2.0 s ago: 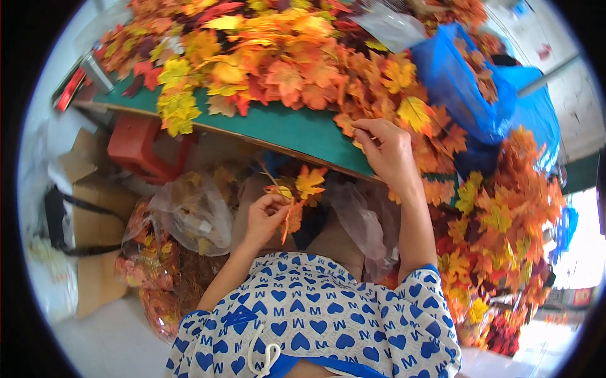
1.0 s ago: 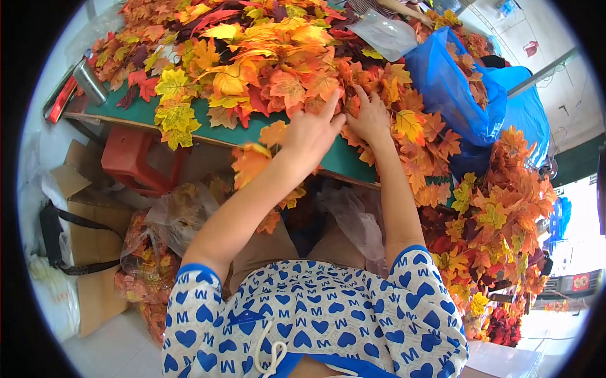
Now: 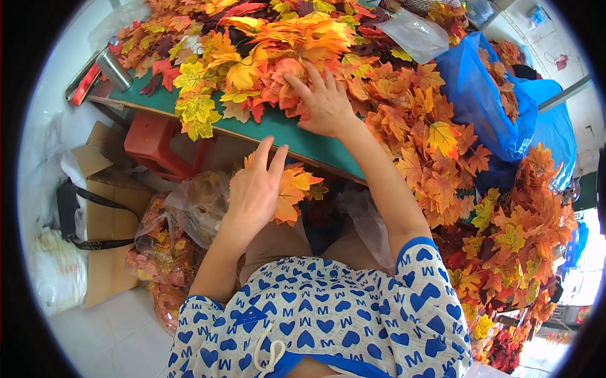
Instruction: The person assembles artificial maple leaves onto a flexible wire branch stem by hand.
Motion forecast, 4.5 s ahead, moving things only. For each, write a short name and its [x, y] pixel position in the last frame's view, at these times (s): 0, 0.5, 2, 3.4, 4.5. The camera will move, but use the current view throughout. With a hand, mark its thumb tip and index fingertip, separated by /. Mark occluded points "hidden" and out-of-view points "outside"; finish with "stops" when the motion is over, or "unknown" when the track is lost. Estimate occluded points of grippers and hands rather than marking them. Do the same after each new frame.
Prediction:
wire branch with maple leaves: [289, 187] [272, 183] [273, 196] [282, 204] [302, 218]
pile of salmon-orange leaves: [292, 83] [364, 97] [383, 114] stops
pile of yellow-orange leaves: [298, 36] [298, 36] [300, 61] [293, 66] [322, 54]
left hand: [262, 183]/[278, 146] [242, 161]/[257, 126] [256, 218]/[256, 205] [268, 220]/[269, 214] [285, 230]/[285, 226]
right hand: [306, 110]/[294, 77] [385, 110]/[375, 100] [289, 57]/[296, 57] [357, 84]/[344, 79] [288, 75]/[277, 67]

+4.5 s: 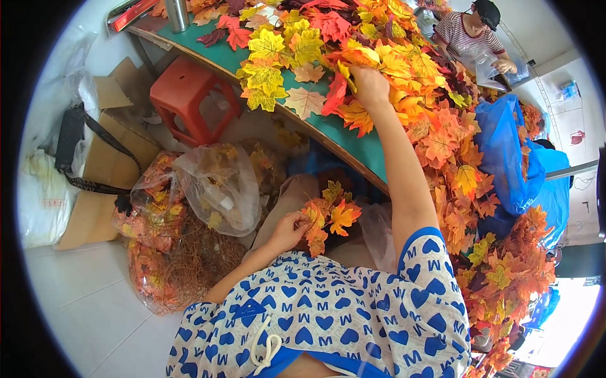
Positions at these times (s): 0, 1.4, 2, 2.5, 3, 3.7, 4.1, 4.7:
wire branch with maple leaves: [327, 217] [340, 221] [342, 223] [309, 222] [297, 238] [292, 249] [300, 231] [344, 224]
small bunch of red leaves: [335, 92] [355, 199] hidden hidden hidden hidden hidden [492, 134]
pile of yellow-orange leaves: [398, 76] [416, 89] stops
left hand: [308, 224]/[307, 220] [333, 220]/[334, 215] [329, 236]/[330, 232] [287, 212]/[289, 203] [274, 226]/[276, 229] [280, 228]/[275, 236] [281, 225]/[282, 222] [319, 228]/[322, 210]
right hand: [360, 81]/[353, 70] [403, 192]/[415, 172] [370, 205]/[375, 195] [358, 233]/[344, 224] [356, 183]/[356, 182] [333, 160]/[333, 159] [337, 178]/[338, 175] [481, 149]/[491, 145]

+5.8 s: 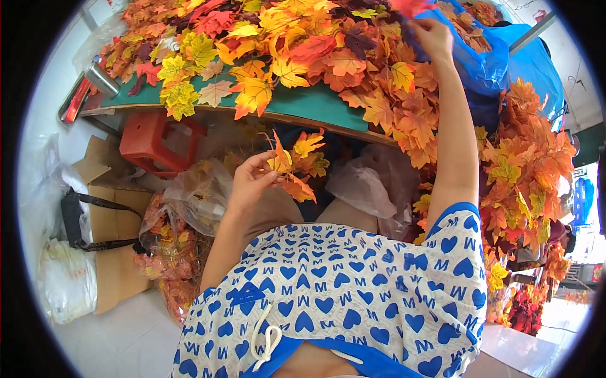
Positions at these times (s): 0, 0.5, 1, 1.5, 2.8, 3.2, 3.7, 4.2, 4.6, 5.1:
wire branch with maple leaves: [295, 165] [303, 166] [297, 167] [323, 156] [316, 186] [320, 198] [313, 186] stops
red and purple leaf sprig: [409, 7] [400, 6] [389, 6] [378, 3] [333, 131] [305, 165] [323, 167] [325, 161] [319, 163] [318, 165]
left hand: [275, 172]/[273, 154] [284, 174]/[286, 156] [290, 151]/[283, 132] [326, 112]/[307, 92] [309, 177]/[307, 161] [304, 199]/[312, 189] [299, 180]/[300, 172] [309, 180]/[312, 178] stops
right hand: [412, 23]/[419, 22] [419, 9]/[422, 5] [387, 19]/[391, 18] [395, 13]/[392, 15] [336, 142]/[326, 140] [313, 178]/[316, 170] [326, 178]/[327, 173] [322, 170]/[326, 165] [322, 171]/[324, 167] [320, 175]/[322, 170]

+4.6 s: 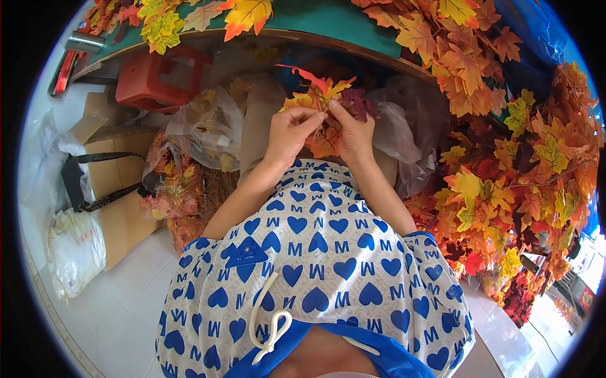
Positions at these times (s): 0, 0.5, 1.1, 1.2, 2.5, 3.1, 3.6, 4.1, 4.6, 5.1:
wire branch with maple leaves: [319, 115] [320, 116] [320, 120] [320, 121] [338, 127] [298, 105] [294, 110] [291, 97] [273, 106] [289, 130]
red and purple leaf sprig: [331, 93] [330, 94] [327, 95] [327, 95] [342, 79] [267, 108] [259, 167] [265, 148] [243, 142] [253, 148]
left hand: [322, 115]/[324, 115] [320, 116]/[322, 116] [320, 118]/[320, 119] [319, 118]/[319, 118] [297, 72]/[301, 65] [217, 92]/[224, 71] [245, 125]/[249, 110] [264, 101]/[257, 93] [244, 106]/[243, 98] [266, 128]/[268, 121]
right hand: [335, 102]/[338, 97] [332, 107]/[335, 101] [327, 111]/[331, 105] [327, 112]/[330, 105] [364, 90]/[359, 85] [283, 124]/[276, 113] [288, 154]/[274, 150] [286, 138]/[274, 126] [300, 106]/[284, 91] [390, 66]/[386, 61]

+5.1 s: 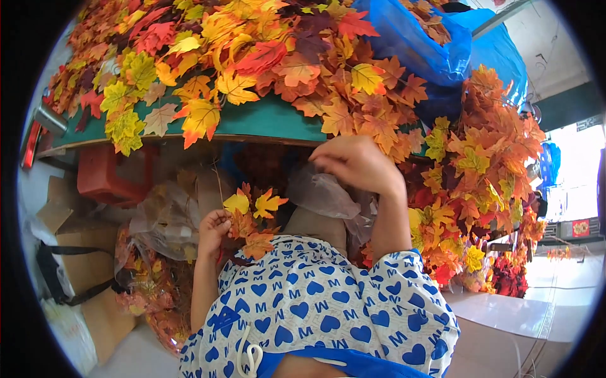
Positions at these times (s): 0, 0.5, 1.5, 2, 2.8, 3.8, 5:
wire branch with maple leaves: [249, 217] [254, 218] [224, 218] [229, 214] [253, 220] [261, 221] [264, 221]
red and purple leaf sprig: [222, 238] [233, 243] [211, 248] [217, 238] [261, 237] [267, 233] [272, 233]
yellow-green leaf sprig: hidden [123, 80] [136, 66] [163, 72] [232, 190] [241, 187] [245, 186]
left hand: [230, 219]/[229, 212] [231, 207]/[230, 200] [197, 211]/[195, 204] [199, 206]/[197, 199] [240, 204]/[237, 193] [250, 204]/[242, 189] [254, 202]/[247, 187]
right hand: [325, 159]/[322, 154] [196, 118]/[188, 115] [150, 70]/[151, 68] [177, 18]/[176, 17] [249, 190]/[249, 189] [258, 185]/[254, 192] [263, 190]/[259, 193]

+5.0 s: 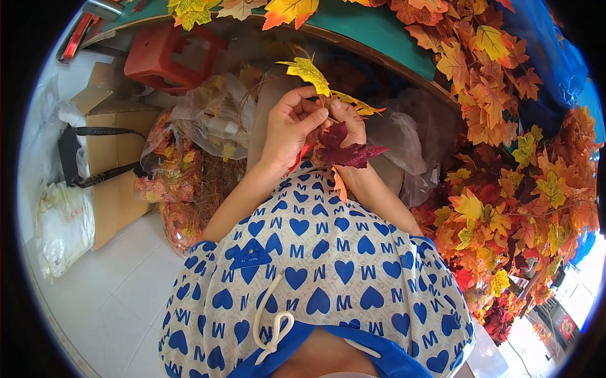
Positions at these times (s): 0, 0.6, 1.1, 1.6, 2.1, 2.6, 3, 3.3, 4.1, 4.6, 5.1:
wire branch with maple leaves: [327, 137] [327, 134] [325, 135] [325, 132] [285, 101] [311, 92] [380, 101] [427, 139] [354, 142] stops
red and purple leaf sprig: [331, 153] [329, 155] [320, 154] [315, 149] [252, 97] [249, 91] [300, 75] [375, 124] [323, 149] [321, 148] [324, 165]
yellow-green leaf sprig: [324, 85] [346, 92] [338, 90] [337, 86] [210, 55] [218, 64] [269, 37] [370, 64] [340, 111] [361, 111] [361, 120]
left hand: [324, 110]/[320, 91] [322, 112]/[322, 91] [319, 115]/[322, 92] [318, 114]/[320, 91] [232, 78]/[225, 73] [222, 77]/[215, 75] [241, 57]/[235, 51] [326, 77]/[307, 51] [335, 110]/[337, 63] [338, 103]/[350, 80] [327, 104]/[330, 99]
right hand: [337, 102]/[332, 104] [332, 106]/[333, 110] [331, 107]/[331, 110] [326, 111]/[325, 115] [301, 107]/[300, 107] [374, 102]/[369, 89] [453, 128]/[454, 113] [522, 208]/[527, 195] [347, 95]/[343, 83] [356, 89]/[355, 84] [393, 50]/[395, 39]

